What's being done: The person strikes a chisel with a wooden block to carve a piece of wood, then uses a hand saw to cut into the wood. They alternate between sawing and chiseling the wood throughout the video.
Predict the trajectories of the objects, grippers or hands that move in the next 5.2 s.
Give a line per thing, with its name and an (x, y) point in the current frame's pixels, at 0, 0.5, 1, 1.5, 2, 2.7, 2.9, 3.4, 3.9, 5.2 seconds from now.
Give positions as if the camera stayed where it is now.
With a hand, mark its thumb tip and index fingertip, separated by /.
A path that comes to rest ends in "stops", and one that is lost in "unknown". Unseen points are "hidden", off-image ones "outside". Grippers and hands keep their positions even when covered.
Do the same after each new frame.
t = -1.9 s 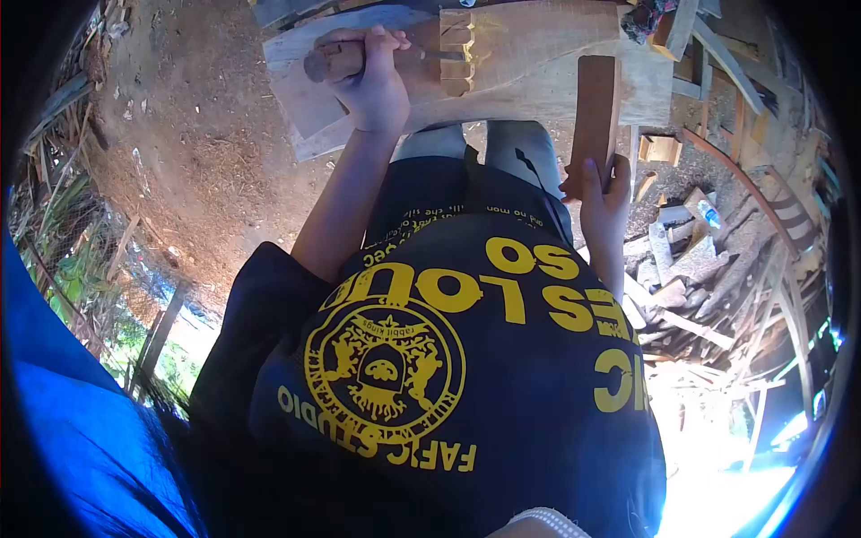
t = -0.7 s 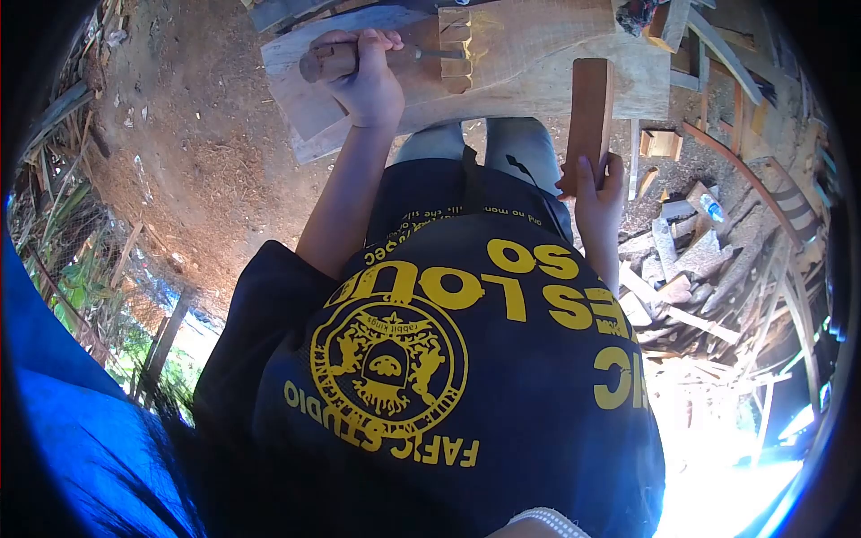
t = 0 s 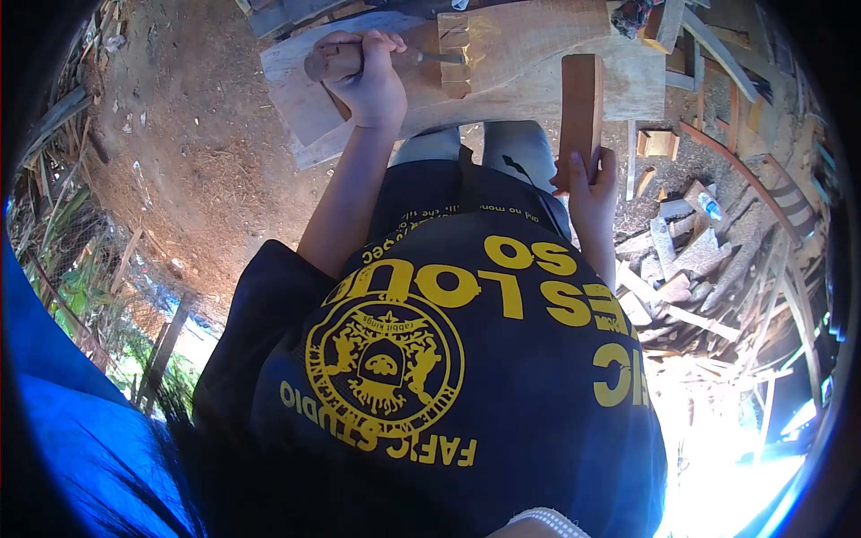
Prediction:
wooden-handled chisel: (377, 58) (411, 45) (437, 39) (491, 45) (491, 48) (473, 63) (476, 61) (476, 61) (477, 62) (475, 45)
long reddish wooden striking block: (580, 118) (569, 100) (531, 11) (596, 9) hidden (560, 31) hidden (554, 50) (550, 61) hidden
left hand: (379, 33)/(354, 37) (431, 25)/(418, 29) (469, 21)/(444, 17) (521, 41)/(498, 26) (521, 49)/(496, 30) (526, 54)/(501, 36) (526, 55)/(501, 33) (530, 53)/(504, 35) (524, 48)/(497, 36) (508, 42)/(501, 34)
right hand: (573, 153)/(582, 155) (564, 140)/(575, 139) (554, 104)/(596, 77) (609, 142)/(658, 113) (703, 232)/(736, 197) (567, 138)/(598, 101) (732, 339)/(701, 211) (540, 137)/(574, 123) (551, 129)/(586, 113) (416, 111)/(410, 96)

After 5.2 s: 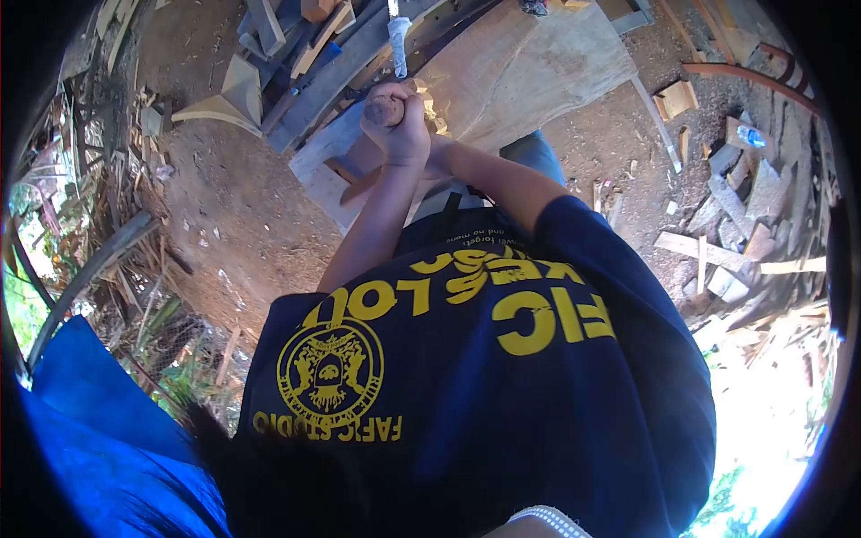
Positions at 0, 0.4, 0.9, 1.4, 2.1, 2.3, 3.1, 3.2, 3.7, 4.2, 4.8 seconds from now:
wooden-handled chisel: (390, 112) (349, 118) (366, 143) (327, 129) (370, 104) (382, 101) (385, 107) (383, 108) (382, 109) (362, 118) (357, 107)
long reddish wooden striking block: hidden hidden (396, 160) (382, 167) (568, 145) (605, 167) (593, 172) (596, 166) (599, 140) (580, 111) (579, 121)
left hand: (413, 95)/(402, 93) (358, 99)/(344, 100) (328, 144)/(331, 149) (308, 120)/(291, 119) (380, 94)/(366, 86) (393, 93)/(381, 85) (395, 89)/(384, 86) (402, 91)/(391, 89) (403, 97)/(395, 103) (381, 105)/(373, 109) (376, 93)/(367, 99)
right hand: (405, 173)/(397, 163) (401, 172)/(393, 165) (381, 153)/(380, 146) (390, 169)/(376, 155) (569, 174)/(584, 161) (603, 185)/(613, 187) (596, 190)/(605, 185) (598, 185)/(608, 179) (605, 148)/(602, 152) (585, 123)/(575, 123) (584, 130)/(585, 133)

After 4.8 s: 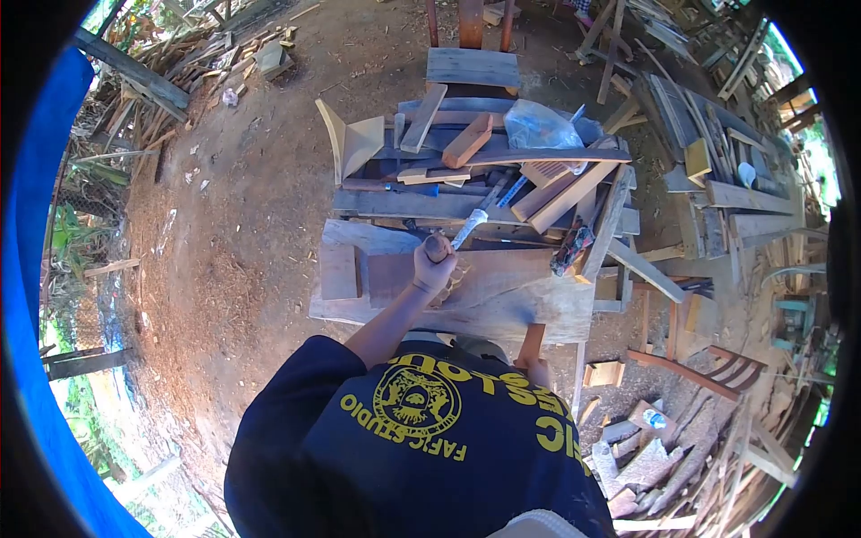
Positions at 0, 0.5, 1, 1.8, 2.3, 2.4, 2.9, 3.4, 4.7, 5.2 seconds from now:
wooden-handled chisel: (437, 252) (460, 264) (465, 268) (463, 275) (470, 274) (468, 270) (468, 268) (433, 246) (399, 265) (437, 264)
long reddish wooden striking block: (530, 350) (526, 276) (469, 225) (469, 266) (500, 237) (559, 223) (554, 223) (539, 288) (509, 286) (494, 278)
left hand: (453, 255)/(447, 254) (474, 268)/(468, 262) (486, 274)/(480, 249) (483, 276)/(476, 272) (485, 277)/(481, 269) (482, 275)/(475, 272) (479, 274)/(474, 267) (449, 252)/(446, 247) (392, 246)/(385, 247) (447, 278)/(430, 254)
right hand: (529, 356)/(528, 359) (519, 309)/(538, 294) (480, 284)/(502, 248) (488, 308)/(498, 279) (512, 294)/(532, 258) (535, 294)/(571, 261) (547, 282)/(566, 255) (535, 315)/(540, 307) (495, 313)/(517, 301) (450, 288)/(458, 289)

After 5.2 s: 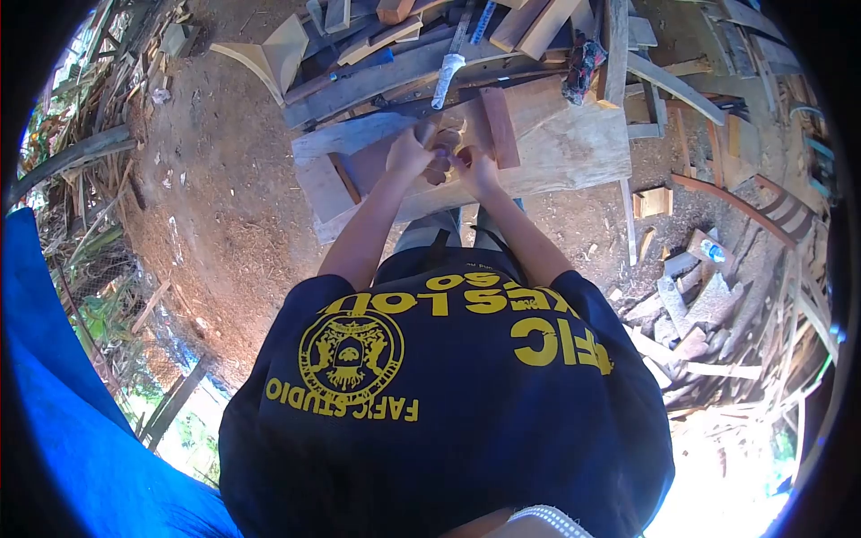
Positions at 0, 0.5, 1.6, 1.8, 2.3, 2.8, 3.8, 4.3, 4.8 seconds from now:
wooden-handled chisel: (424, 134) (428, 136) (416, 120) (434, 130) (440, 139) (451, 142) (453, 161) (402, 151) (384, 166)
long reddish wooden striking block: (499, 128) (499, 128) (502, 128) (500, 127) (530, 151) (539, 146) (451, 106) (518, 129) (510, 138)
left hand: (441, 147)/(411, 127) (443, 152)/(424, 127) (428, 86)/(417, 97) (452, 107)/(443, 115) (462, 117)/(452, 125) (476, 131)/(466, 135) (473, 144)/(465, 149) (426, 158)/(405, 146) (408, 169)/(398, 164)
right hand: (450, 156)/(460, 153) (446, 150)/(448, 150) (501, 161)/(524, 148) (491, 163)/(519, 143) (535, 176)/(534, 167) (538, 163)/(541, 162) (518, 173)/(534, 129) (530, 173)/(542, 163) (523, 177)/(534, 169)

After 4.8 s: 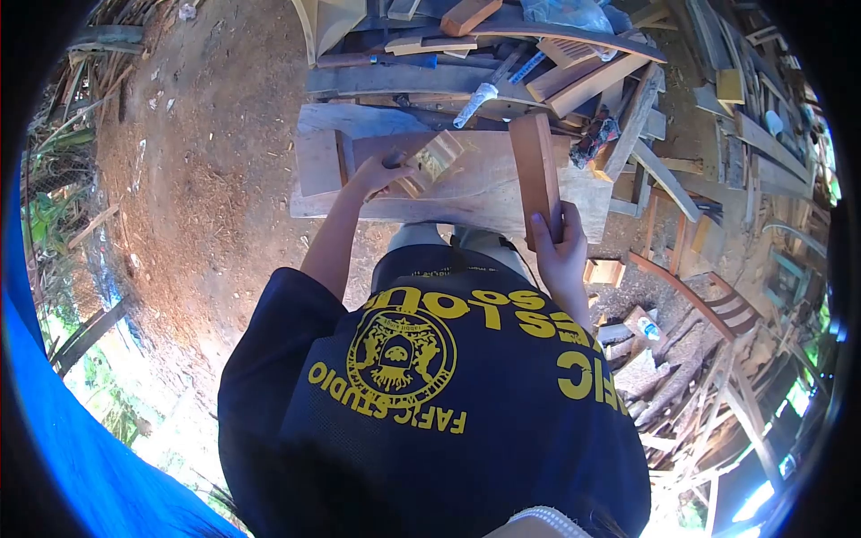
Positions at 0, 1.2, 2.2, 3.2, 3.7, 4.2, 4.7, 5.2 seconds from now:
wooden-handled chisel: (390, 161) (430, 182) (490, 198) (486, 176) (389, 157) (459, 175) (492, 187) (493, 188)
long reddish wooden striking block: (537, 179) (531, 196) (567, 218) (531, 170) (558, 187) (556, 191) (562, 206) (567, 223)
small notched wood workpiece: (432, 163) (431, 156) (431, 156) (431, 156) (446, 143) (433, 152) stops
left hand: (413, 172)/(403, 164) (461, 198)/(457, 184) (513, 226)/(519, 213) (507, 179)/(497, 157) (414, 151)/(417, 132) (480, 195)/(487, 175) (516, 214)/(512, 204) (513, 219)/(518, 207)
right hand: (536, 215)/(545, 211) (519, 224)/(529, 222) (557, 237)/(558, 235) (516, 207)/(508, 199) (562, 194)/(548, 193) (560, 200)/(550, 200) (565, 217)/(560, 217) (569, 233)/(564, 232)

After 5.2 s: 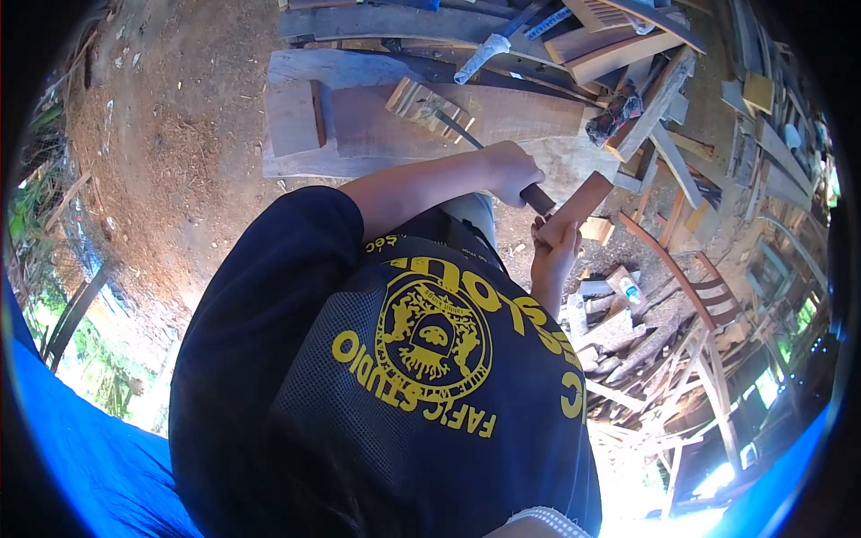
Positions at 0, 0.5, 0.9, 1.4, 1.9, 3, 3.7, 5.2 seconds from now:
wooden-handled chisel: (498, 163) (490, 156) (491, 160) (489, 159) (492, 156) (489, 149) (485, 142) (420, 135)
long reddish wooden striking block: (574, 210) (560, 224) (569, 246) (554, 239) (559, 240) (606, 281) (610, 256) (587, 235)
left hand: (517, 202)/(524, 187) (516, 192)/(514, 177) (516, 194)/(515, 181) (512, 196)/(512, 182) (518, 193)/(516, 179) (519, 180)/(514, 169) (514, 172)/(514, 160) (424, 146)/(415, 106)
right hand: (576, 223)/(570, 217) (558, 238)/(554, 232) (566, 259)/(563, 251) (552, 253)/(549, 245) (558, 255)/(553, 246) (598, 286)/(594, 286) (603, 264)/(594, 263) (587, 242)/(579, 232)

